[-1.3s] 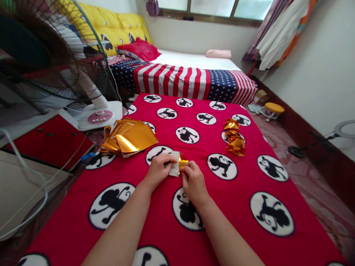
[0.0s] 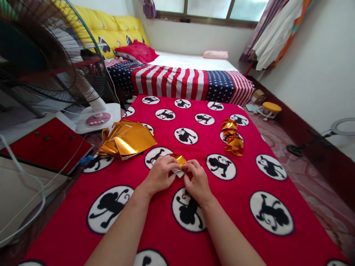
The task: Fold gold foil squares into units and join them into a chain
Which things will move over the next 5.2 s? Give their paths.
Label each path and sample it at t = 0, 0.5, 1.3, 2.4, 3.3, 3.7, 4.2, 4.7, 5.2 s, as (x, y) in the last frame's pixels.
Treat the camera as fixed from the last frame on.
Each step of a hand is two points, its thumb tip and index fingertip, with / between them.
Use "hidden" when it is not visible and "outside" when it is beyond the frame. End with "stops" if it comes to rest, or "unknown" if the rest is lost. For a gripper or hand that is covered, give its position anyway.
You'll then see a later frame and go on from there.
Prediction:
left hand: (176, 173)/(182, 171) (177, 172)/(180, 172) (178, 171)/(178, 173) (177, 169)/(176, 171) (178, 168)/(181, 167) (177, 168)/(181, 167) (171, 163)/(177, 164) (165, 164)/(175, 164) (170, 167)/(181, 168)
right hand: (187, 174)/(181, 169) (188, 173)/(182, 172) (186, 170)/(181, 171) (186, 171)/(181, 171) (182, 171)/(181, 171) (185, 171)/(181, 171) (186, 170)/(179, 171) (192, 167)/(185, 167) (192, 163)/(184, 163)

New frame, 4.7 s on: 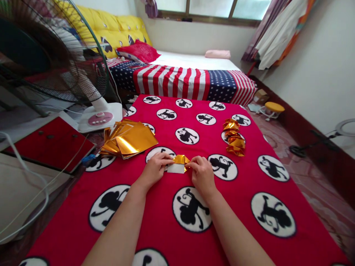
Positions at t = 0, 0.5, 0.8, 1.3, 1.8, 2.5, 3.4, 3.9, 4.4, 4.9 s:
left hand: (167, 163)/(176, 164) (171, 166)/(182, 168) (172, 168)/(179, 168) (172, 166)/(177, 165) (173, 168)/(180, 167) (177, 170)/(181, 168) (178, 165)/(180, 167) (177, 164)/(179, 168) (178, 164)/(179, 167) (172, 165)/(179, 166)
right hand: (193, 167)/(186, 167) (193, 163)/(185, 163) (192, 166)/(185, 165) (186, 173)/(185, 164) (189, 170)/(185, 164) (184, 170)/(183, 167) stops

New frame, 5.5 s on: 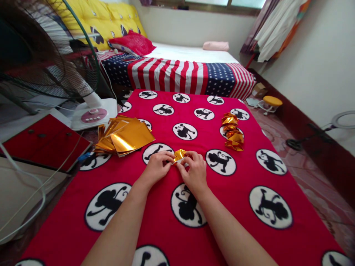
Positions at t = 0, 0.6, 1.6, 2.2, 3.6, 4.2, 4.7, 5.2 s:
right hand: (178, 163)/(182, 166) (179, 163)/(182, 166) (181, 163)/(182, 165) (181, 162)/(182, 165) (194, 162)/(188, 157) (188, 159)/(184, 158) (179, 165)/(181, 166) (180, 164)/(182, 167)

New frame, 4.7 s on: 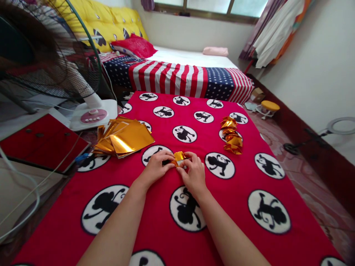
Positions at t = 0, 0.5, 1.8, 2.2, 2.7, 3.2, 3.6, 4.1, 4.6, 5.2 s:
right hand: (179, 167)/(180, 169) (180, 166)/(181, 170) (179, 167)/(178, 165) (178, 167)/(178, 165) (179, 167)/(178, 165) (179, 167)/(178, 165) (179, 166)/(178, 160) (179, 166)/(177, 161) (190, 164)/(184, 157) (191, 162)/(188, 157)

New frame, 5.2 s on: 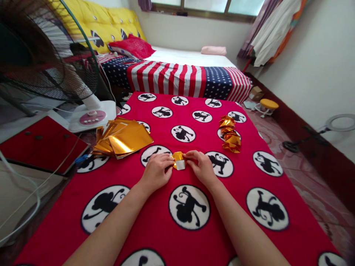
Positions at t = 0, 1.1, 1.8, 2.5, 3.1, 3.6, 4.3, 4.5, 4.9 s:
left hand: (171, 167)/(177, 164) (173, 164)/(176, 163) (173, 162)/(175, 160) (172, 156)/(173, 155) (172, 155)/(173, 154) (172, 154)/(173, 153) (173, 153)/(173, 154) (173, 153)/(172, 152) (173, 153)/(172, 155)
right hand: (189, 161)/(186, 156) (186, 164)/(182, 163) (186, 161)/(183, 161) (187, 157)/(186, 160) stops

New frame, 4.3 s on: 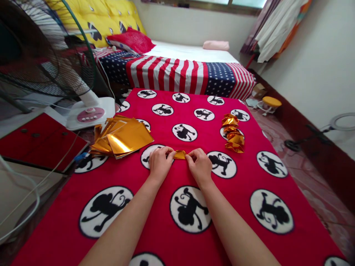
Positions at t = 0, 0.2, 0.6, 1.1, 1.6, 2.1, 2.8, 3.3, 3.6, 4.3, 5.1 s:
left hand: (174, 152)/(174, 154) (174, 153)/(173, 152) (174, 152)/(173, 155) (174, 153)/(171, 156) (174, 155)/(171, 155) (177, 155)/(177, 152) (174, 154)/(174, 158) (175, 152)/(176, 155) (176, 153)/(177, 156) (178, 156)/(176, 146) (175, 154)/(176, 152)
right hand: (188, 155)/(189, 159) (189, 155)/(189, 159) (188, 155)/(189, 158) (188, 155)/(189, 159) (188, 156)/(187, 155) (187, 156)/(185, 155) (184, 157)/(183, 159) (182, 157)/(184, 159) (182, 158)/(182, 165) (185, 156)/(185, 164) (187, 157)/(188, 166)

